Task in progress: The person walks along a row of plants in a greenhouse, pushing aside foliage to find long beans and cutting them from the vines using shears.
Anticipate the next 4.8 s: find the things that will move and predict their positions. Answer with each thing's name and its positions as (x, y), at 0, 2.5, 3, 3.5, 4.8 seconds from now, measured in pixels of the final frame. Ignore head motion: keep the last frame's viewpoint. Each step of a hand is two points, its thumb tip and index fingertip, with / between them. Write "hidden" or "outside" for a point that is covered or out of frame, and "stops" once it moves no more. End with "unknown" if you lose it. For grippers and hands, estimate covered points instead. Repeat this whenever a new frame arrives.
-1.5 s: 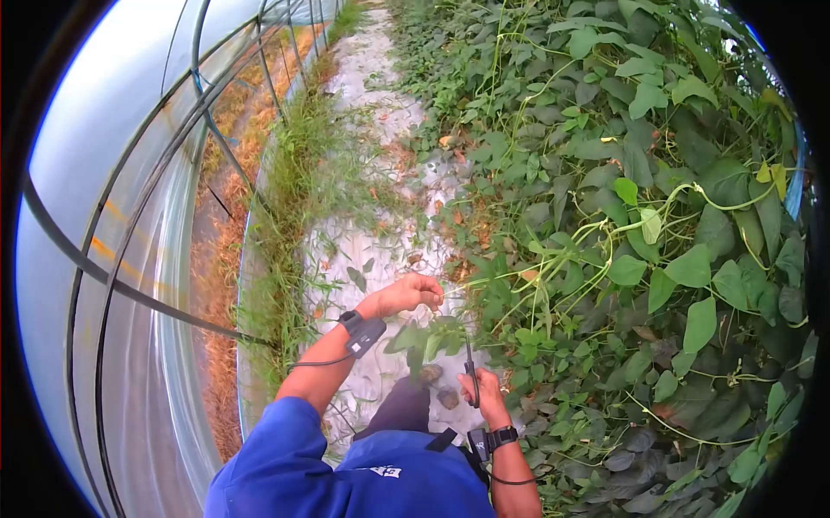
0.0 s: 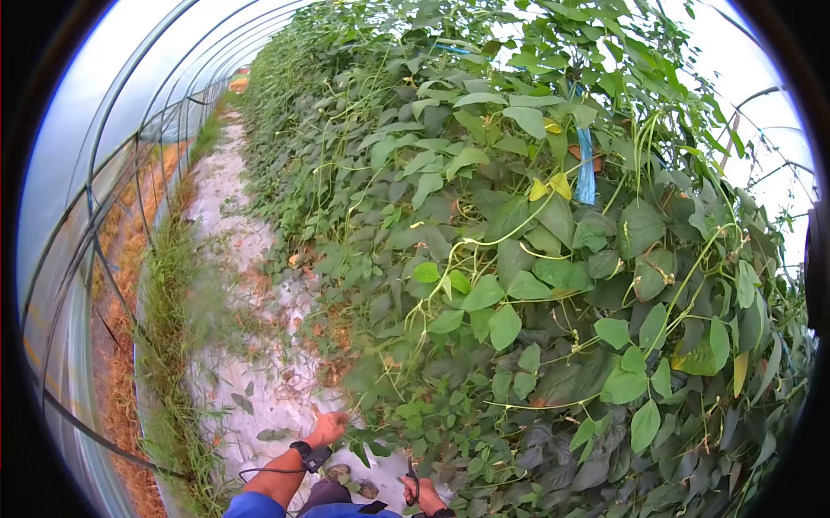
black shears: (412, 482) hidden hidden hidden (594, 70)

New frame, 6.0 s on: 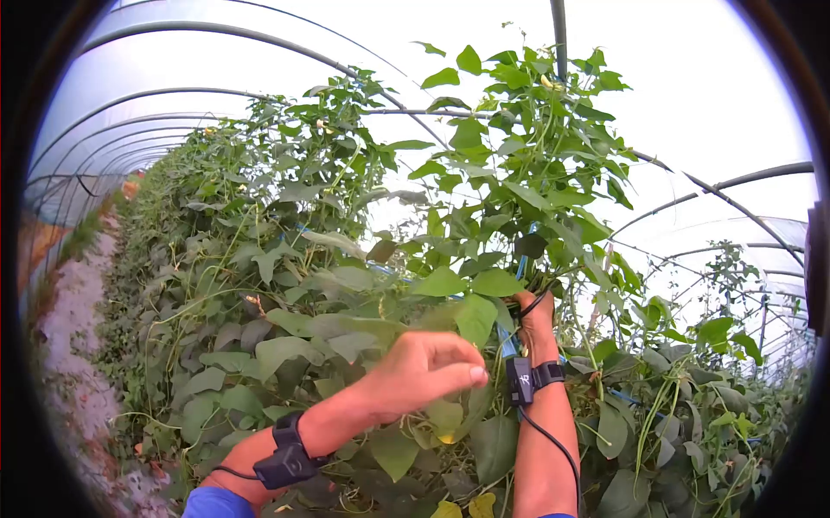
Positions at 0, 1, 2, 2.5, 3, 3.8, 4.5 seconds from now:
black shears: (536, 299) (532, 300) (534, 312) (540, 316) (536, 318) (630, 278) hidden
leafy bean vine bunch: (532, 168) (547, 163) (527, 169) (512, 166) (518, 177) (524, 187) (532, 182)
left hand: (480, 371)/(481, 366) (526, 225)/(495, 177) (513, 228)/(515, 218) (498, 218)/(499, 227) (503, 247)/(505, 251) (506, 266)/(515, 268) (522, 302)/(516, 282)
right hand: (514, 290)/(524, 275) (517, 291)/(534, 278) (518, 296)/(535, 279) (522, 296)/(536, 284) (522, 295)/(538, 285) (603, 266)/(600, 280) (564, 240)/(551, 232)

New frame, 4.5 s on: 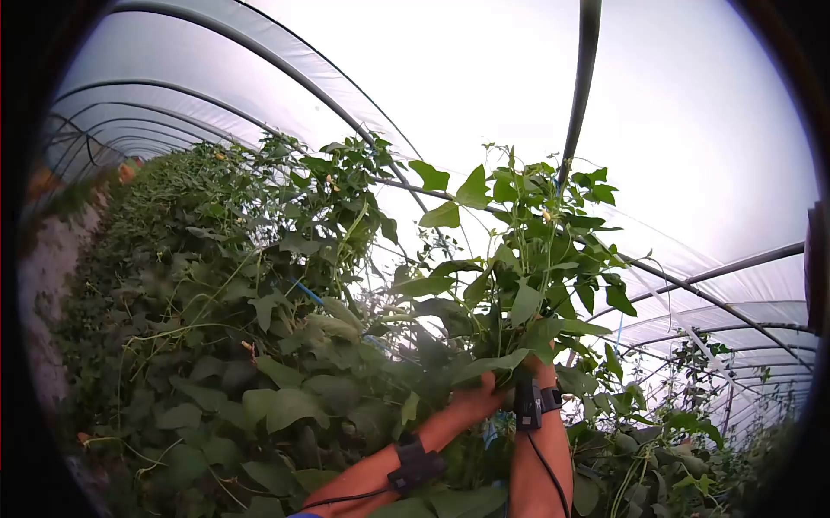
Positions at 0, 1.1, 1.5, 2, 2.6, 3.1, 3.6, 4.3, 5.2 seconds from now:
black shears: hidden (509, 372) (526, 386) (502, 390) (493, 402) (564, 411) (533, 312) (532, 360) (533, 348)
leafy bean vine bunch: (519, 278) (544, 293) (557, 283) (545, 285) (546, 289) (537, 288) (533, 267) (523, 295) (531, 284)
left hand: (502, 387)/(497, 370) (454, 472)/(467, 449) (549, 338)/(544, 315) (521, 344)/(502, 331) (518, 335)/(515, 343) (514, 335)/(513, 344) (509, 356)/(513, 356) (500, 392)/(500, 385) (488, 412)/(488, 414)
right hand: (545, 337)/(535, 329) (498, 365)/(506, 372) (507, 373)/(511, 381) (486, 381)/(499, 387) (478, 392)/(494, 394) (550, 390)/(555, 394) (518, 307)/(527, 320) (518, 349)/(518, 346) (515, 336)/(515, 333)

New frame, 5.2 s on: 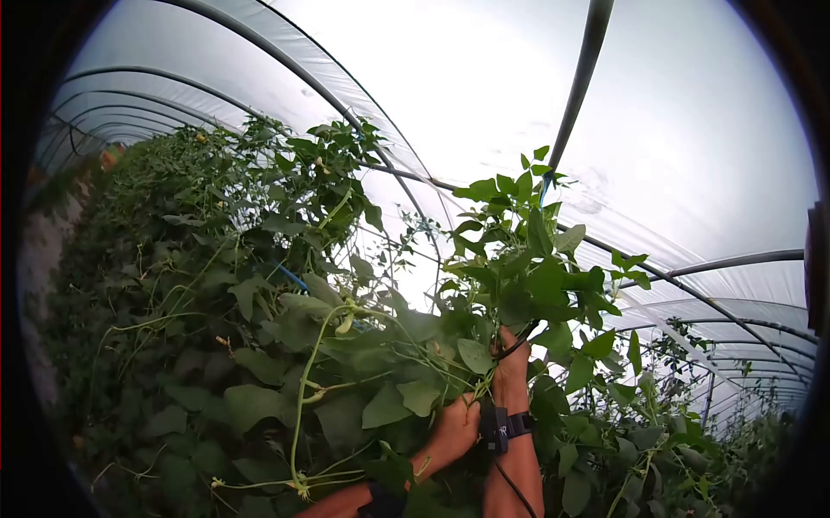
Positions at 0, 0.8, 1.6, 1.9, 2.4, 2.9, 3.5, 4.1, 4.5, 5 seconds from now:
black shears: (519, 339) (512, 335) (499, 346) (510, 353) (508, 363) (517, 375) (497, 383) (479, 412) (480, 387) hidden
leafy bean vine bunch: (519, 278) (501, 298) (504, 298) (501, 296) (499, 294) (504, 301) (515, 292) (524, 292) (514, 291) (524, 286)
left hand: (477, 403)/(476, 405) (474, 410)/(474, 404) (486, 404)/(487, 402) (481, 401)/(483, 401) (480, 409)/(468, 394) (500, 388)/(481, 366) (498, 425)/(474, 397) (483, 457)/(473, 427) (470, 442)/(472, 427) (480, 294)/(481, 288)
right hand: (502, 327)/(501, 324) (503, 348)/(513, 341) (491, 359)/(495, 361) (495, 356)/(497, 366) (493, 359)/(498, 367) (507, 363)/(504, 370) (498, 370)/(492, 364) (489, 379)/(487, 371) (474, 385)/(462, 382) (466, 390)/(461, 387)

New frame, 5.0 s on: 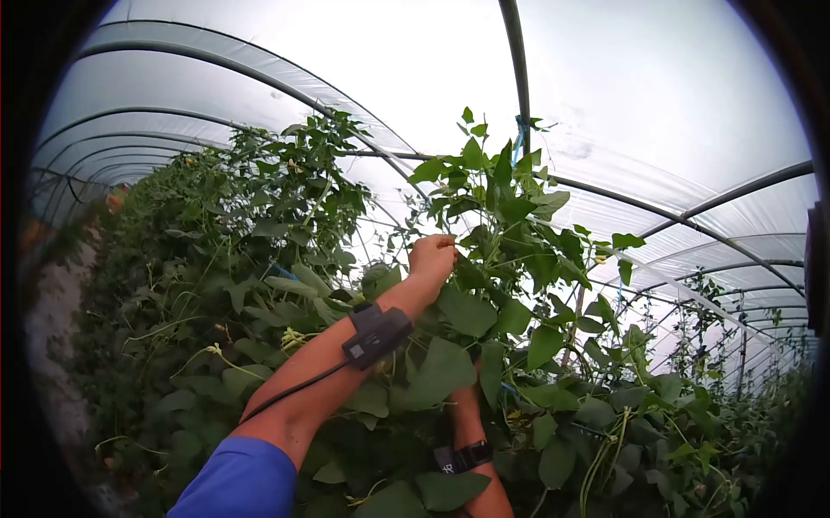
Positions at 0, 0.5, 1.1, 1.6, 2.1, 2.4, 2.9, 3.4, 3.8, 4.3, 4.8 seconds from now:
leafy bean vine bunch: (499, 233) (496, 206) (502, 195) (494, 182) (486, 186) (479, 188) (487, 184) (480, 201) (457, 223) (449, 212) (435, 235)
left hand: (450, 249)/(453, 243) (485, 230)/(480, 230) (505, 211)/(509, 223) (498, 209)/(501, 211) (488, 213)/(488, 220) (484, 212)/(484, 220) (490, 217)/(484, 225) (482, 250)/(483, 243) (467, 250)/(469, 248) (471, 255)/(466, 250) (455, 268)/(459, 253)
right hand: (450, 356)/(447, 354) (436, 373)/(460, 347) (450, 378)/(465, 360) (464, 381)/(468, 365) (488, 375)/(476, 361) (464, 382)/(483, 362) (465, 378)/(476, 366) (464, 381)/(472, 370) (471, 374)/(482, 360) stops

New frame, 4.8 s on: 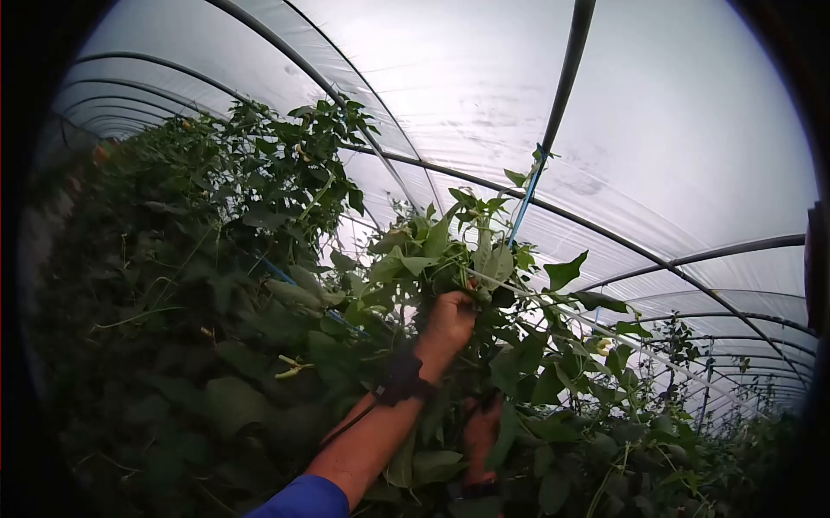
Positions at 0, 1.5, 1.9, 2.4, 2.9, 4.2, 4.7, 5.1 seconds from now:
black shears: hidden (479, 345) (488, 332) (481, 342) (472, 361) (471, 328) (473, 340) (473, 317)
leafy bean vine bunch: (454, 259) (434, 240) (433, 247) (437, 255) (403, 240) (397, 294) (344, 323) (331, 334)
left hand: (470, 296)/(475, 281) (457, 256)/(459, 258) (454, 265)/(459, 268) (457, 273)/(462, 277) (420, 269)/(429, 272) (374, 317)/(382, 322) (305, 344)/(314, 348) (301, 358)/(307, 364)
right hand: (469, 404)/(487, 388) (476, 323)/(447, 364) (476, 310)/(459, 349) (467, 327)/(469, 350) (452, 348)/(457, 364) (444, 321)/(443, 316) (459, 328)/(452, 340) (457, 313)/(452, 312)

